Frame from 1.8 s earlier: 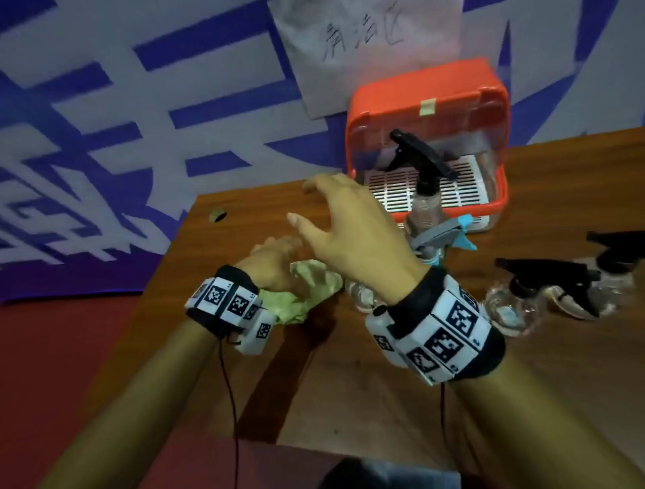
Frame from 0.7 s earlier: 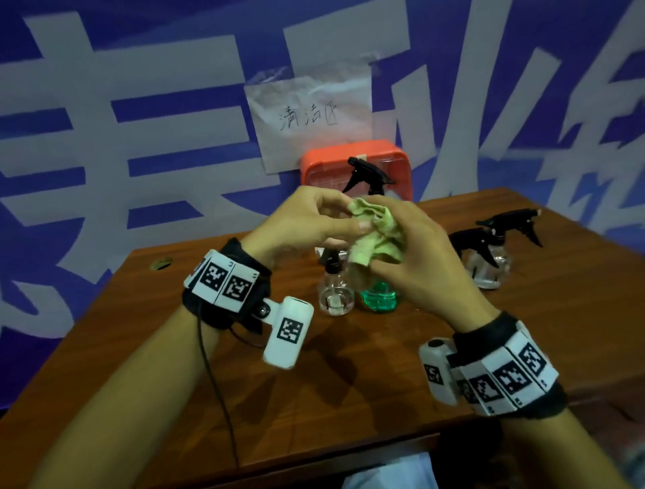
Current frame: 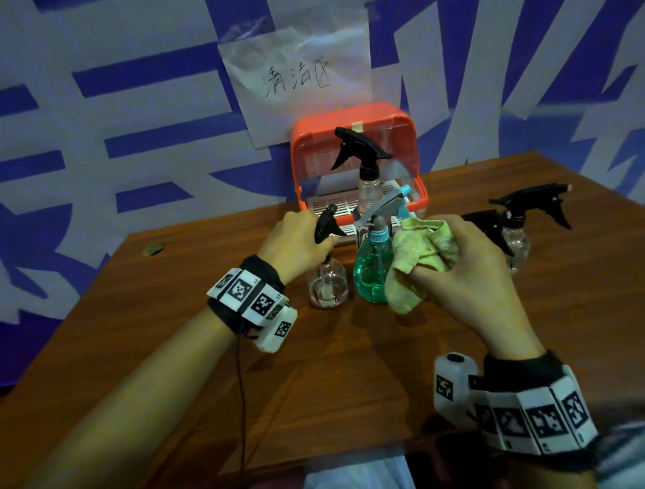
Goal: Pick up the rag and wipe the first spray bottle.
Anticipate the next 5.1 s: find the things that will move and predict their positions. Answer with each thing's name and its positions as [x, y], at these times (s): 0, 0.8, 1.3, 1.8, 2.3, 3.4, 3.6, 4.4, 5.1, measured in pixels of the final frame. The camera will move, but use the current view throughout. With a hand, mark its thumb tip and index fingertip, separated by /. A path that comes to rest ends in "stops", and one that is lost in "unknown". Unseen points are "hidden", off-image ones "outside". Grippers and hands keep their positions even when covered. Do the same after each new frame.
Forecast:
light green rag: [418, 257] [463, 213] [472, 217] [423, 216] [518, 190] [549, 220] [563, 226] [502, 258] [463, 224]
round clear spray bottle with black trigger: [328, 274] [386, 216] [409, 231] [392, 155] [432, 187] [483, 201] [495, 209] [454, 272] [440, 268]
left hand: [337, 238]/[320, 239] [389, 122]/[381, 143] [423, 139]/[409, 161] [399, 119]/[391, 146] [418, 103]/[414, 122] [457, 111]/[449, 136] [453, 115]/[461, 128] [477, 183]/[460, 205] [454, 161]/[459, 145]
right hand: [408, 271]/[419, 225] [453, 210]/[469, 178] [452, 218]/[471, 192] [409, 245]/[420, 205] [503, 203]/[540, 168] [530, 218]/[531, 211] [568, 213]/[530, 205] [478, 256]/[472, 229] [445, 241]/[433, 206]

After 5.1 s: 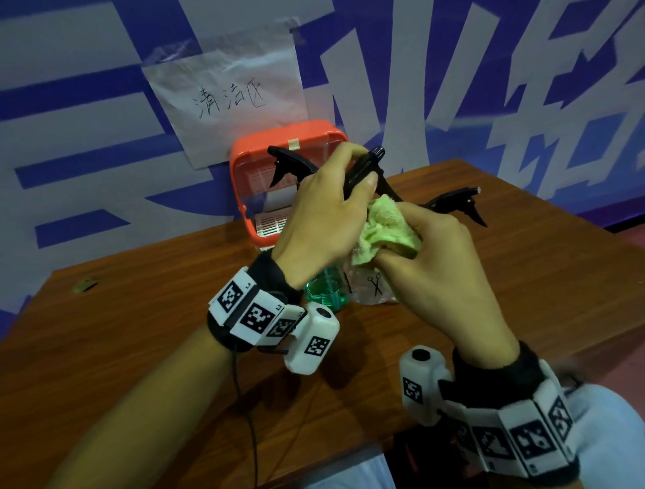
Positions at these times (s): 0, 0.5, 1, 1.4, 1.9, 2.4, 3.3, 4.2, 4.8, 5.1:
light green rag: [385, 232] [403, 243] [430, 244] [427, 230] [399, 226] [395, 216] [424, 228] [383, 199] [417, 201] [402, 234]
round clear spray bottle with black trigger: [369, 274] [373, 264] [388, 264] [391, 260] [374, 257] [364, 203] [385, 249] [353, 183] [374, 203] [366, 237]
left hand: [371, 175]/[375, 160] [347, 194]/[406, 185] [384, 226]/[378, 200] [405, 206]/[383, 189] [392, 174]/[364, 193] [360, 136]/[334, 168] [385, 165]/[366, 173] [370, 124]/[351, 160] [374, 114]/[355, 146] [379, 160]/[362, 170]
right hand: [372, 248]/[357, 217] [396, 254]/[378, 233] [408, 230]/[418, 200] [409, 239]/[420, 198] [382, 244]/[391, 207] [391, 244]/[385, 209] [422, 216]/[408, 195] [368, 241]/[366, 210] [408, 212]/[417, 168] [399, 215]/[395, 192]

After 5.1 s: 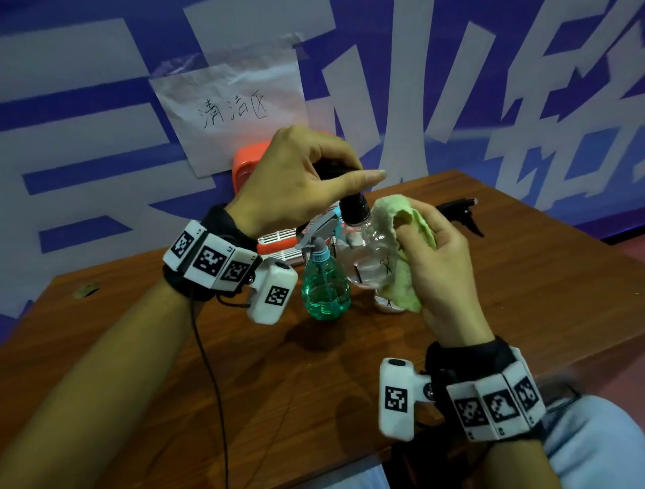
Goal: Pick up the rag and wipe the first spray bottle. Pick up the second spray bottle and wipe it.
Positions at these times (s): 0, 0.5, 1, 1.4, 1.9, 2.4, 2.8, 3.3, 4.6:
light green rag: [399, 244] [387, 237] [373, 251] [330, 213] [254, 255] [351, 218] [406, 219] [372, 251] [330, 224]
round clear spray bottle with black trigger: [363, 247] [353, 252] [335, 232] [250, 241] [197, 311] [213, 319] stops
green spray bottle with blue trigger: [324, 282] [324, 282] [324, 282] [324, 282] [324, 282] [324, 282] [326, 285] [326, 273] [316, 266]
left hand: [376, 172]/[360, 181] [360, 171]/[344, 194] [332, 152]/[320, 175] [261, 156]/[240, 182] [210, 253]/[186, 267] [260, 228]/[252, 221] [339, 237]/[312, 240] [320, 214]/[304, 228] [307, 169]/[299, 203]
right hand: [396, 225]/[393, 202] [371, 223]/[374, 201] [370, 228]/[368, 210] [324, 204]/[325, 178] [245, 230]/[238, 213] [360, 180]/[363, 166] [414, 183]/[419, 166] [371, 219]/[373, 203] [323, 256]/[312, 225]

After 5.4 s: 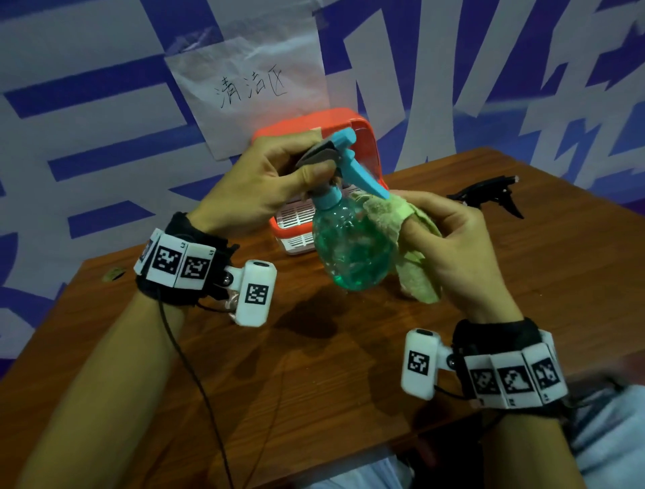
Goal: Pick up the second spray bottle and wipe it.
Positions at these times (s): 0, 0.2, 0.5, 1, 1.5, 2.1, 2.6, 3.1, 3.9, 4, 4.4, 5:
light green rag: [408, 240] [402, 255] [394, 264] [394, 273] [395, 241] [393, 261] [393, 262] [386, 246] [399, 243] [394, 241] [362, 225] [418, 244]
green spray bottle with blue trigger: [351, 237] [348, 262] [340, 278] [340, 253] [332, 274] [341, 293] [334, 289] [368, 287] [373, 286] [374, 286] [356, 271] [352, 220]
left hand: [328, 164]/[342, 165] [349, 196]/[348, 200] [338, 205]/[334, 210] [317, 153]/[319, 168] [329, 198]/[306, 222] [317, 206]/[331, 195] [347, 243]/[319, 241] [361, 215]/[349, 227] [360, 189]/[347, 217] [360, 188]/[346, 217] [336, 162]/[326, 198] [300, 114]/[293, 159]
right hand: [396, 221]/[390, 198] [378, 234]/[370, 204] [364, 242]/[356, 221] [378, 244]/[368, 230] [407, 216]/[401, 197] [399, 237]/[389, 219] [397, 238]/[387, 221] [382, 228]/[375, 213] [388, 238]/[377, 224] [386, 243]/[376, 225] [355, 254]/[344, 237] [417, 216]/[410, 200]

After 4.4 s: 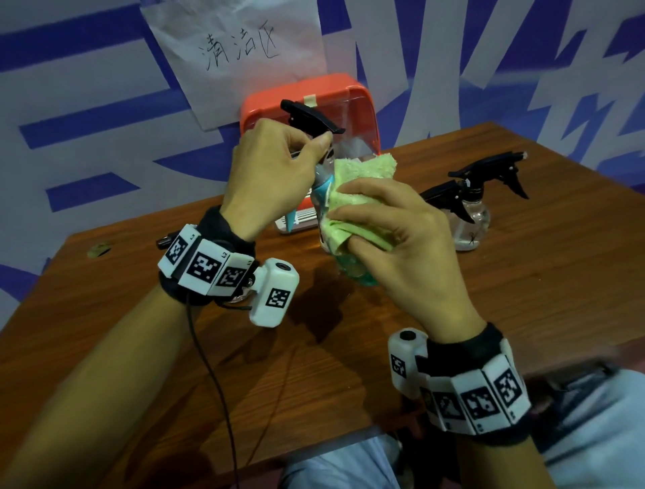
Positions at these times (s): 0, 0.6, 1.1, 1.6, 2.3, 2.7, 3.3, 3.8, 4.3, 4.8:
light green rag: [355, 202] [416, 225] [342, 216] [391, 212] [405, 201] [338, 203] [365, 304] [388, 249] [381, 244] [387, 214]
green spray bottle with blue trigger: [348, 252] [344, 196] [344, 269] [339, 218] [325, 205] [301, 195] [312, 297] [309, 264] [295, 257] [270, 250]
left hand: [329, 131]/[318, 172] [286, 70]/[280, 125] [322, 138]/[312, 185] [305, 108]/[303, 150] [280, 97]/[276, 148] [305, 122]/[298, 171] [339, 185]/[344, 183] [324, 176]/[315, 182] [301, 185]/[280, 199] [272, 190]/[254, 198]
right hand: [347, 233]/[336, 215] [415, 193]/[409, 175] [336, 233]/[326, 213] [391, 210]/[383, 188] [407, 196]/[402, 174] [331, 229]/[319, 199] [351, 260]/[336, 256] [394, 217]/[387, 210] [388, 224]/[395, 196] [380, 206]/[402, 173]

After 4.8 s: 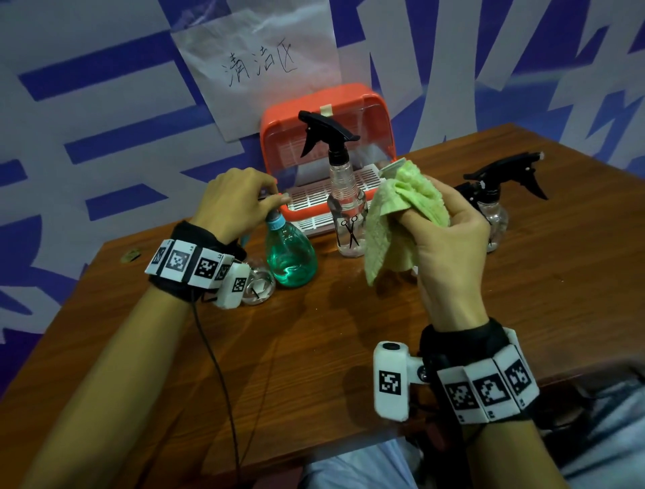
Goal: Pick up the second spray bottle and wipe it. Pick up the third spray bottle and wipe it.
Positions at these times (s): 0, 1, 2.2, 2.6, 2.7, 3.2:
light green rag: [401, 217] [436, 241] [442, 245] [432, 254] [428, 260] [415, 273]
tall clear spray bottle with scissors print: [347, 204] [360, 205] [411, 260] [388, 276] [382, 281] [364, 278]
left hand: [291, 196]/[273, 204] [355, 149]/[339, 147] [390, 116]/[379, 117] [397, 132]/[375, 140] [395, 146]/[375, 156] [398, 180]/[374, 182]
right hand: [395, 208]/[416, 177] [442, 217]/[448, 192] [437, 218]/[417, 203] [422, 231]/[406, 215] [417, 236]/[403, 223] [414, 241]/[400, 231]

